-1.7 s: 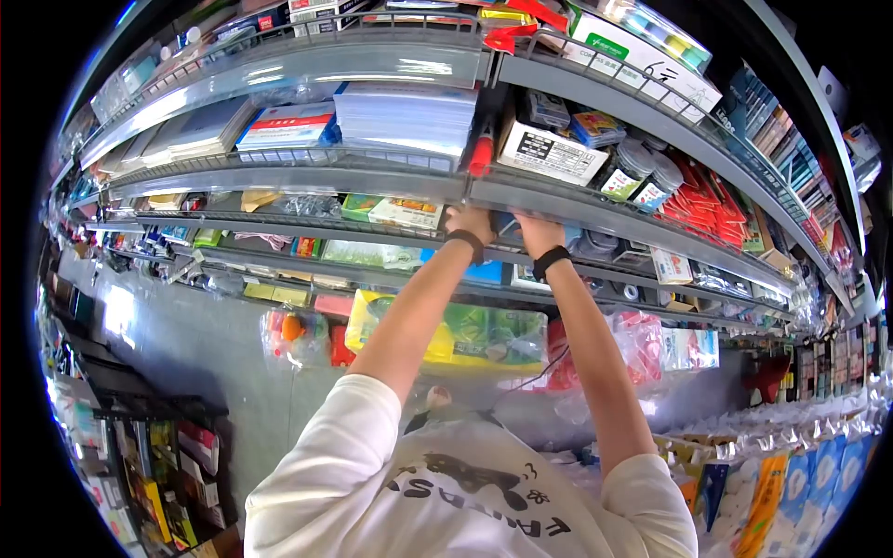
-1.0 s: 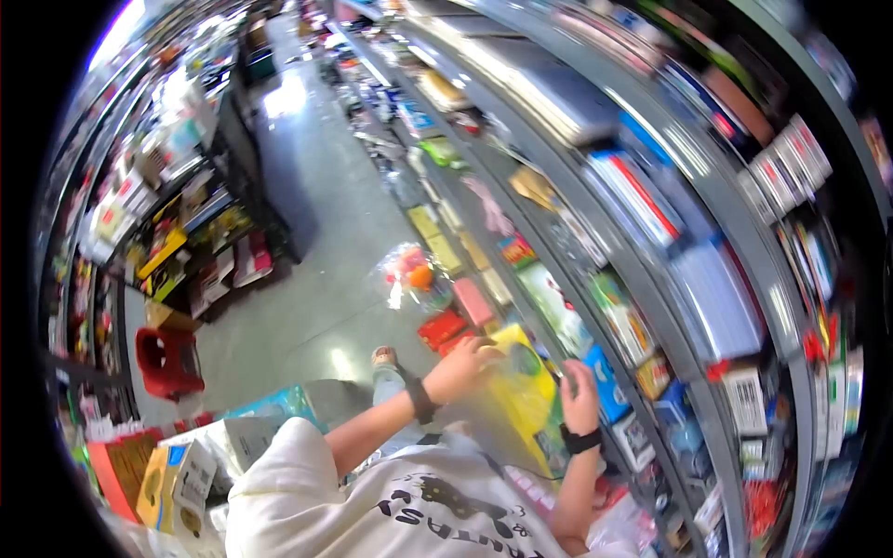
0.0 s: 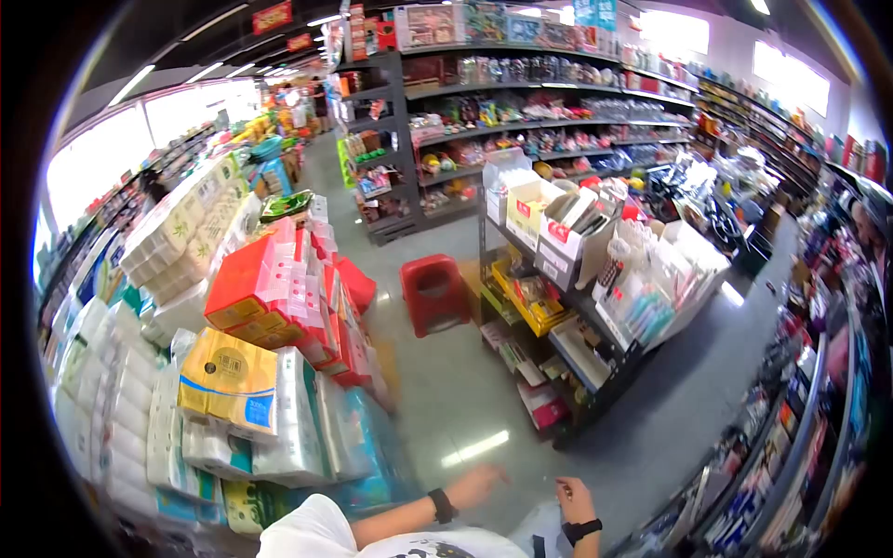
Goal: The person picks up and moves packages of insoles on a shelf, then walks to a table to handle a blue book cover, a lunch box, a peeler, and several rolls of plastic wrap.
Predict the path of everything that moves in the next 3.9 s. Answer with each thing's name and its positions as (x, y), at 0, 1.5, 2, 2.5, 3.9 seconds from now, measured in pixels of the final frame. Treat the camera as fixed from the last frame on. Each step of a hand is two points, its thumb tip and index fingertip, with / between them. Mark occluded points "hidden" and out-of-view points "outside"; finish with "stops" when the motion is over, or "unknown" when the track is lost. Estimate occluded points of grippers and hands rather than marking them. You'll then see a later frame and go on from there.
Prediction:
left hand: (488, 487)/(506, 481) (779, 273)/(783, 273) (786, 253)/(788, 252) (787, 232)/(790, 232) (797, 206)/(798, 206)
right hand: (560, 488)/(559, 481) (834, 211)/(834, 204) (809, 212)/(809, 208) (801, 260)/(801, 262) (803, 229)/(803, 230)

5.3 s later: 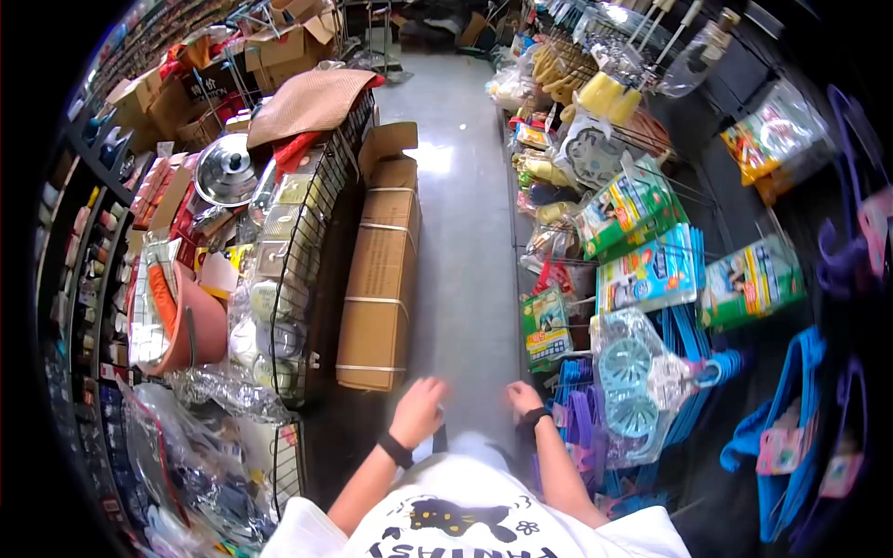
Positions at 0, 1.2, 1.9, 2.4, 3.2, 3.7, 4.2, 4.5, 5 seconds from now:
left hand: (433, 406)/(450, 392) (460, 81)/(467, 77) (464, 33)/(470, 31) (438, 25)/(443, 24) (405, 12)/(405, 10) (377, 11)/(372, 10) (375, 10)/(368, 9) (381, 8)/(375, 8) (406, 13)/(400, 13)
right hand: (509, 388)/(507, 389) (494, 115)/(492, 119) (515, 104)/(512, 107) (489, 85)/(488, 88) (439, 42)/(439, 45) (363, 41)/(363, 45) (357, 39)/(358, 42) (362, 41)/(364, 44) (370, 45)/(371, 48)

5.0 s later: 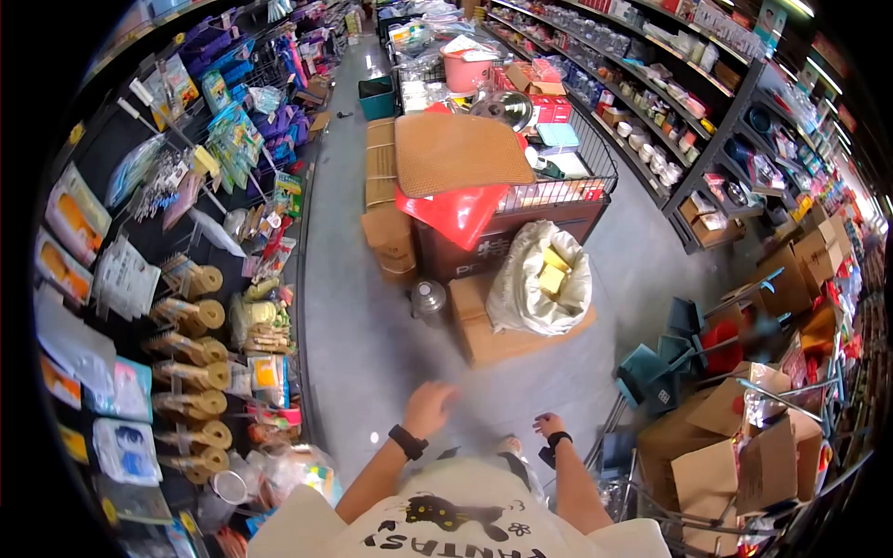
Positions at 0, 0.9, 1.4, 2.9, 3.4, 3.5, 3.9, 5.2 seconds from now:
pink plastic-wrapped roll: hidden hidden hidden (547, 187) (547, 187) (547, 187) (547, 187) (577, 131)
tan plastic-wrapped roll: hidden hidden hidden (584, 168) (568, 187) (567, 187) (566, 187) (583, 130)
left hand: (440, 404)/(455, 395) (478, 303)/(490, 293) (572, 292)/(580, 282) (612, 183)/(607, 179) (597, 178)/(592, 181) (596, 176)/(593, 180) (592, 170)/(589, 173) (590, 139)/(575, 143)
right hand: (540, 419)/(534, 418) (582, 314)/(577, 313) (616, 300)/(611, 300) (594, 167)/(590, 164) (576, 186)/(566, 176) (575, 187)/(564, 177) (575, 186)/(562, 179) (589, 131)/(577, 126)

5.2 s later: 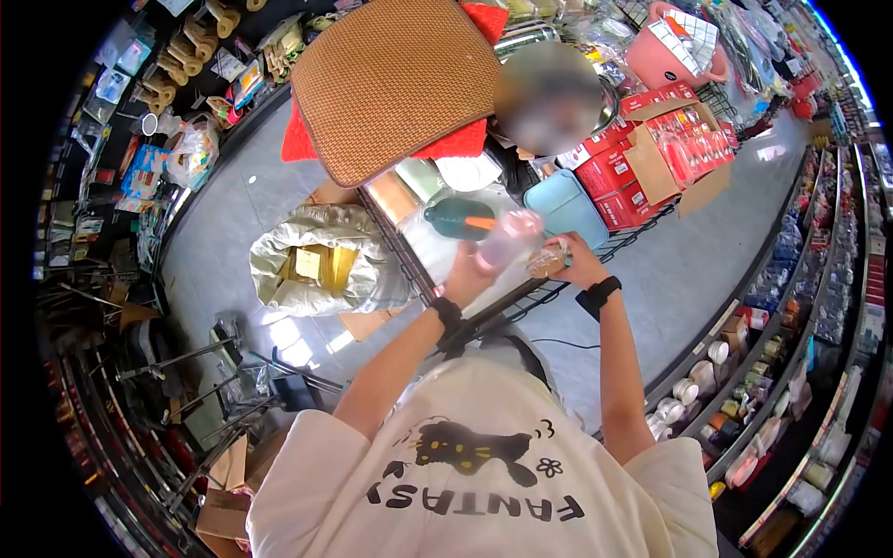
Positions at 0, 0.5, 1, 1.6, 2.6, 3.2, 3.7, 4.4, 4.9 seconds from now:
pink plastic-wrapped roll: (508, 240) (525, 278) (532, 286) (501, 296) stops
pale green plastic-wrapped roll: (420, 179) (420, 179) (420, 179) (420, 179) (410, 180) (425, 208) (438, 242) (402, 273) (383, 279)
tan plastic-wrapped roll: (548, 259) (569, 273) (565, 273) hidden hidden hidden hidden hidden hidden
dark green peeler: (459, 218) (459, 218) (459, 218) (459, 218) (459, 218) (459, 218) (459, 218) (459, 218) (470, 251)
left hand: (503, 275)/(482, 243) (516, 297)/(522, 270) (519, 301)/(531, 270) (440, 262)/(445, 240) (382, 230)/(369, 224) (385, 232)/(362, 225) (433, 237)/(411, 208) (408, 284)/(381, 249) (395, 289)/(362, 258)
right hand: (555, 273)/(554, 243) (569, 287)/(571, 252) (574, 271)/(565, 258) (490, 241)/(470, 224) (410, 198)/(424, 162) (423, 228)/(439, 219) (481, 277)/(498, 238) (503, 247)/(498, 245) (484, 245)/(491, 235)

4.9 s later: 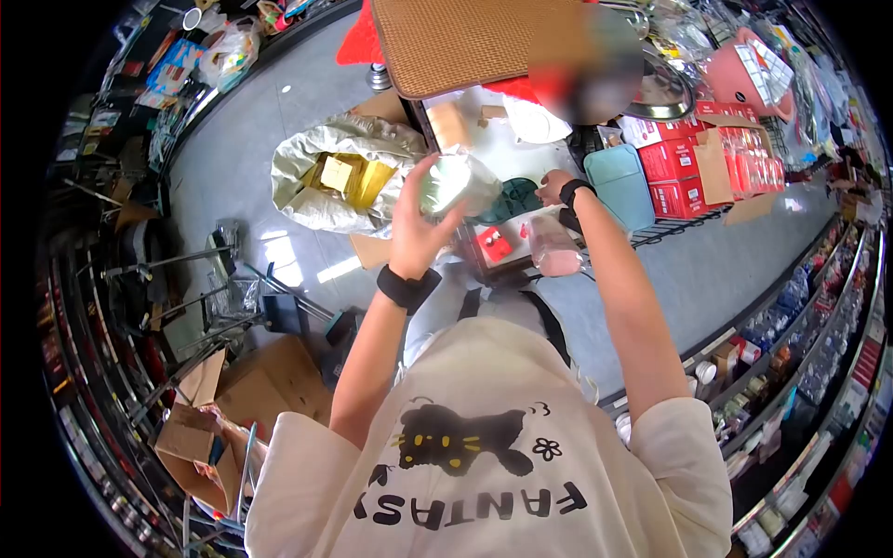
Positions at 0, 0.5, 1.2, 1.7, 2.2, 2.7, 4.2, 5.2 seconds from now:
pink plastic-wrapped roll: (553, 246) (553, 246) (553, 246) (553, 246) (553, 246) (513, 262) (599, 193) (609, 200)
pale green plastic-wrapped roll: (456, 187) (453, 186) (490, 202) (479, 184) (501, 191) (521, 200) (549, 234) (572, 228)
dark green peeler: (513, 198) (516, 166) (521, 161) (535, 159) stops
left hand: (462, 203)/(435, 159) (465, 209)/(437, 165) (486, 221)/(471, 177) (493, 212)/(472, 173) (504, 218)/(491, 176) (516, 221)/(505, 179) (523, 246)/(514, 218) (561, 230)/(565, 212)
right hand: (535, 194)/(542, 187) (557, 160)/(554, 165) (543, 178)/(535, 168) (540, 195)/(540, 187) (558, 189)/(546, 184) (538, 255)/(532, 226) (609, 214)/(627, 194) (605, 225)/(623, 200)

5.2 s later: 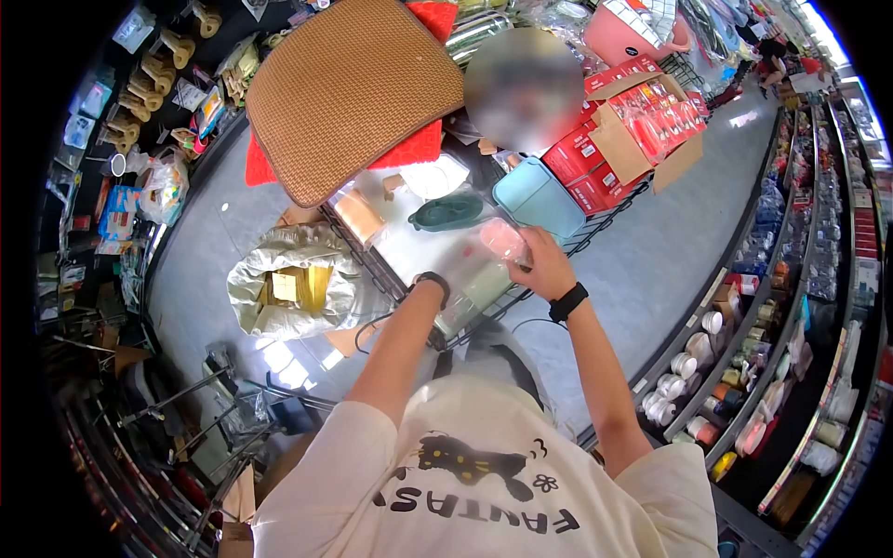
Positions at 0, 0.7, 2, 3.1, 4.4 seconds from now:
pink plastic-wrapped roll: (501, 241) (504, 245) (481, 267) (455, 277) (437, 289)
left hand: (487, 273)/(487, 254) (427, 248)/(412, 239) (427, 278)/(426, 270) (441, 306)/(443, 273) (421, 276)/(420, 273)
right hand: (513, 262)/(521, 230) (513, 265)/(522, 233) (496, 280)/(503, 249) (475, 307)/(469, 297) (474, 291)/(463, 273)

